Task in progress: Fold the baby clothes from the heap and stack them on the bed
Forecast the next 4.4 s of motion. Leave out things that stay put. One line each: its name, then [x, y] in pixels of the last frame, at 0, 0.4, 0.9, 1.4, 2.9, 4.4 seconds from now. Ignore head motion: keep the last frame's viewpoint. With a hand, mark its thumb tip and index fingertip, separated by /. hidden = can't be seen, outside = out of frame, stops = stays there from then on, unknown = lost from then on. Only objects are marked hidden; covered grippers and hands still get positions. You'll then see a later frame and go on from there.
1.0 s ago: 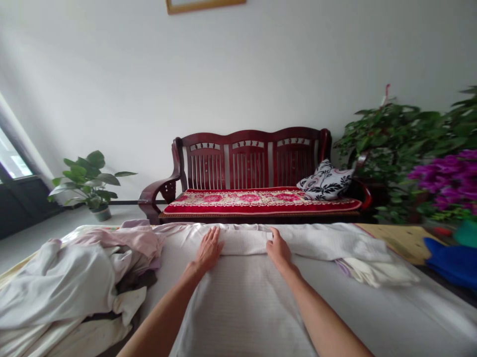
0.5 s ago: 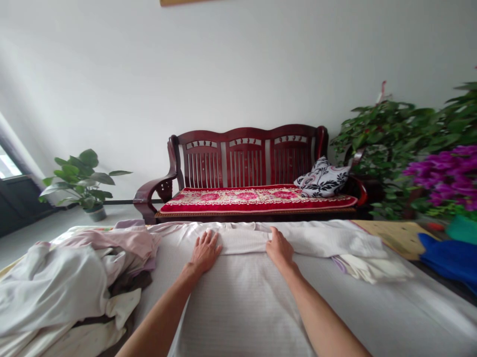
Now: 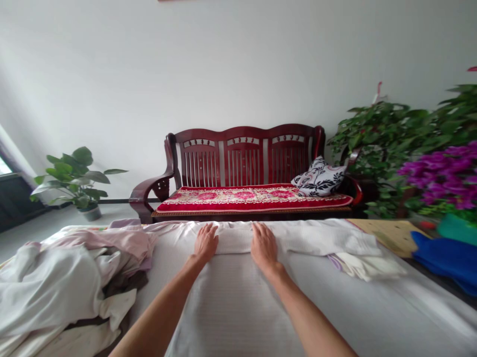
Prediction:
white long-sleeved baby shirt: [235, 280] [240, 280] [240, 280] [249, 283] [254, 279] [247, 276]
left hand: [216, 236]/[218, 228] [224, 242]/[221, 230] [241, 256]/[240, 241] [245, 261]/[244, 245] [243, 246]/[242, 245] unknown
right hand: [255, 237]/[252, 224] [241, 247]/[245, 234] [287, 243]/[285, 234] [363, 233]/[379, 227] [299, 252]/[300, 236] [287, 250]/[277, 237]

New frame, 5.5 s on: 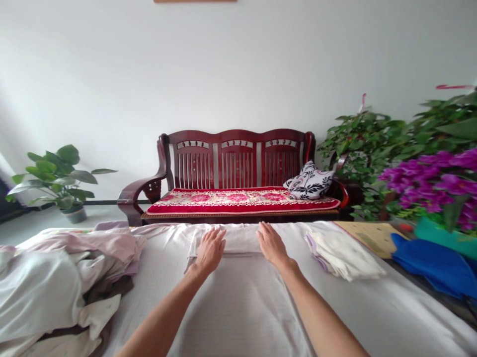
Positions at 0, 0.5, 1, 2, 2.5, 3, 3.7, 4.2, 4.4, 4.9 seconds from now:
white long-sleeved baby shirt: [237, 280] [237, 280] [237, 280] [237, 280] [232, 291] [234, 295] [232, 265] stops
left hand: [221, 240]/[225, 231] [215, 252]/[216, 239] [206, 268]/[208, 251] outside/[189, 344] outside outside [182, 262]/[182, 262] [173, 284]/[180, 267] [172, 293]/[183, 277] [219, 288]/[222, 268]
right hand: [257, 233]/[256, 224] [258, 240]/[262, 230] [252, 259]/[250, 243] outside/[271, 338] outside [310, 354]/[298, 353] [280, 255]/[275, 258] [280, 273]/[275, 259] [287, 276]/[284, 265] [226, 293]/[229, 269]

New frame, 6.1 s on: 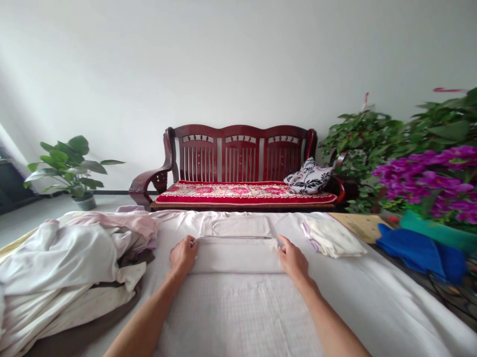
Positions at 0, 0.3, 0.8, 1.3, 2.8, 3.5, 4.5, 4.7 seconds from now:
white long-sleeved baby shirt: [237, 246] [237, 246] [239, 246] [239, 246] [237, 247] [237, 246] [236, 244] [236, 228]
left hand: [195, 242]/[194, 242] [192, 243]/[192, 240] [221, 256]/[221, 240] [212, 259]/[210, 243] [192, 245]/[193, 238] [210, 258]/[211, 242] [190, 254]/[195, 251] [194, 224]/[195, 226]
right hand: [281, 248]/[279, 236] [281, 247]/[278, 238] [272, 254]/[272, 241] [273, 256]/[271, 243] [279, 247]/[280, 244] [268, 256]/[266, 242] [284, 256]/[273, 255] [278, 228]/[271, 222]

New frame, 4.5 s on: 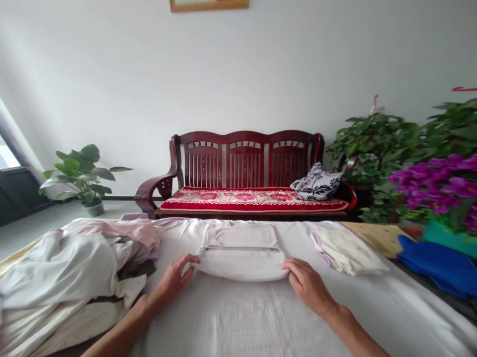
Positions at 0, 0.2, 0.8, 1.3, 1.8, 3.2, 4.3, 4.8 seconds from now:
white long-sleeved baby shirt: [241, 257] [240, 238] [241, 237] [240, 247] [244, 262] [238, 264] [258, 261] [267, 264]
left hand: [192, 267]/[197, 264] [197, 234]/[197, 236] [210, 228]/[205, 228] [202, 233]/[202, 237] [236, 266]/[243, 252] [197, 262]/[195, 252] [259, 243]/[255, 239] [274, 250]/[268, 246]
right hand: [293, 272]/[281, 270] [286, 239]/[278, 233] [270, 228]/[274, 232] [278, 236]/[279, 240] [241, 268]/[237, 254] [274, 263]/[275, 250] [249, 291]/[243, 268] [294, 258]/[285, 252]

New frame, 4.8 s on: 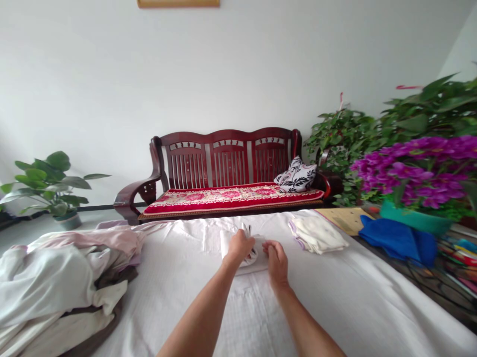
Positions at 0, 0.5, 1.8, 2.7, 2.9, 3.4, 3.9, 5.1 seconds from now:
white long-sleeved baby shirt: [247, 254] [246, 250] [247, 256] [319, 206] [318, 222] stops
left hand: [253, 240]/[249, 238] [256, 239]/[256, 233] [239, 260]/[237, 243] [219, 265]/[219, 255] [220, 266]/[220, 257] [219, 267]/[221, 261] [219, 268]/[222, 263] [220, 269]/[222, 265]
right hand: [271, 245]/[264, 241] [263, 245]/[263, 236] [266, 261]/[254, 243] [340, 220]/[327, 204] [339, 238]/[320, 220] [336, 243]/[318, 226] [317, 216]/[311, 207] [333, 232]/[327, 218]

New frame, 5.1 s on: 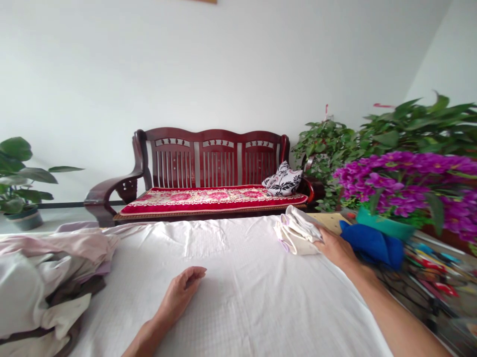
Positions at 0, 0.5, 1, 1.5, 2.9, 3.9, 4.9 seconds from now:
white baby garment with pink trim: [19, 286] [19, 286] [19, 286] [19, 286] outside [123, 314] [168, 286]
left hand: [202, 277]/[205, 273] [201, 279]/[204, 274] [201, 281]/[205, 276] [198, 283]/[206, 275] outside [164, 301]/[166, 306] [154, 272]/[156, 270]
right hand: [316, 237]/[310, 223] [305, 243]/[291, 231] [301, 222]/[295, 213] unknown

